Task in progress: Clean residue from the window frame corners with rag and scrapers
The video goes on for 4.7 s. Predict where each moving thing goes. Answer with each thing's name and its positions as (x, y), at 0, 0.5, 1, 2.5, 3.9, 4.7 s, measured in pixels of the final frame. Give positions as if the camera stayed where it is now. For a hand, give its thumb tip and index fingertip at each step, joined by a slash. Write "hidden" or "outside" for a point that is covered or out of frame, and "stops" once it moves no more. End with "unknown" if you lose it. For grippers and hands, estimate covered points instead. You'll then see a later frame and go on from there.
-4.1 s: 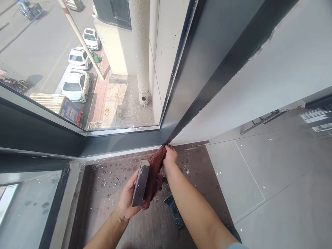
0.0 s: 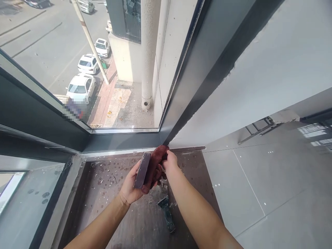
dark red rag: (155, 166) (154, 165) (155, 171) (107, 173) (29, 188) (82, 212)
gray sanding sponge block: (143, 171) (138, 178) (142, 179) (88, 179) outside outside
left hand: (144, 163)/(153, 165) (141, 166)/(150, 170) (143, 172)/(154, 172) (85, 179)/(99, 170) (4, 212)/(31, 197) (46, 236)/(76, 219)
right hand: (165, 150)/(165, 151) (168, 140)/(167, 140) (161, 148)/(163, 152) (95, 155)/(100, 152) (8, 148)/(25, 120) (76, 150)/(73, 155)

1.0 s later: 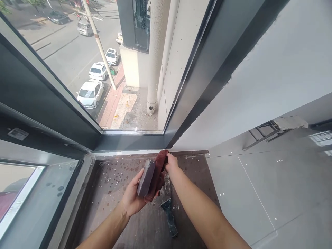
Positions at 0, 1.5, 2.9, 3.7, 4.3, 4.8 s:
dark red rag: (159, 172) (114, 173) (51, 179) (91, 207) (96, 216) (104, 216)
gray sanding sponge block: (147, 178) (98, 176) (25, 217) (64, 244) outside outside
small metal scraper blade: hidden hidden hidden (79, 150) (78, 150) (85, 164)
left hand: (147, 172)/(158, 173) (95, 177)/(107, 169) (29, 200)/(51, 188) (61, 226)/(85, 214) (60, 233)/(86, 220) outside/(93, 227)
right hand: (165, 150)/(167, 154) (104, 155)/(107, 153) (37, 144)/(52, 120) (88, 149)/(85, 154) (83, 151)/(87, 153) (91, 165)/(85, 167)

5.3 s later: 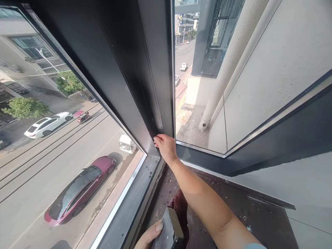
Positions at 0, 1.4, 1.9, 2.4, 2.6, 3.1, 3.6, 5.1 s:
dark red rag: (180, 211) hidden hidden (192, 210) (188, 211) (173, 206) (177, 202) (178, 200)
gray sanding sponge block: (169, 231) hidden hidden (177, 229) (172, 234) (162, 232) (167, 233) (170, 236)
small metal scraper blade: (155, 141) hidden hidden hidden (181, 162) (156, 138) stops

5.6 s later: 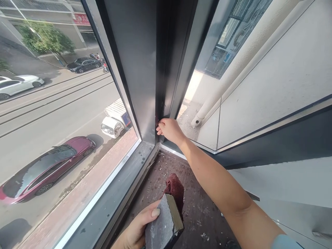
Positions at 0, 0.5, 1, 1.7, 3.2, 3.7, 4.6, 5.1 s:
dark red rag: (175, 190) (176, 188) (174, 186) (169, 186) (169, 183) stops
gray sanding sponge block: (164, 223) (167, 221) (165, 220) (161, 217) (162, 211) stops
left hand: (160, 209)/(171, 206) (162, 208)/(173, 203) (160, 208)/(172, 202) (156, 208)/(169, 201) (157, 203)/(171, 199) stops

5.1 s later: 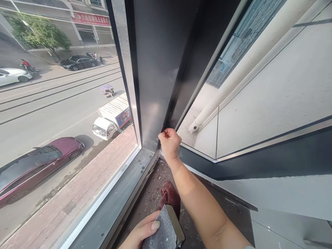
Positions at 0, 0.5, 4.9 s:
dark red rag: (170, 197) (168, 197) (232, 78)

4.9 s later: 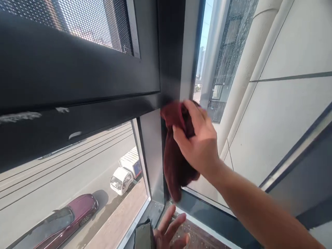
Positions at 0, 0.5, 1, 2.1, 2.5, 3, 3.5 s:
dark red rag: (176, 149) (174, 179) (171, 155) (163, 194) (167, 210) (174, 226) (166, 232)
gray sanding sponge block: hidden hidden hidden hidden (165, 241) outside outside
small metal scraper blade: hidden (184, 177) (187, 136) hidden hidden hidden hidden
right hand: (173, 132)/(179, 105) (171, 182)/(167, 169) (175, 157)/(166, 144) (168, 189)/(167, 172) (170, 212)/(165, 201) (176, 217)/(177, 201) (161, 227)/(163, 226)

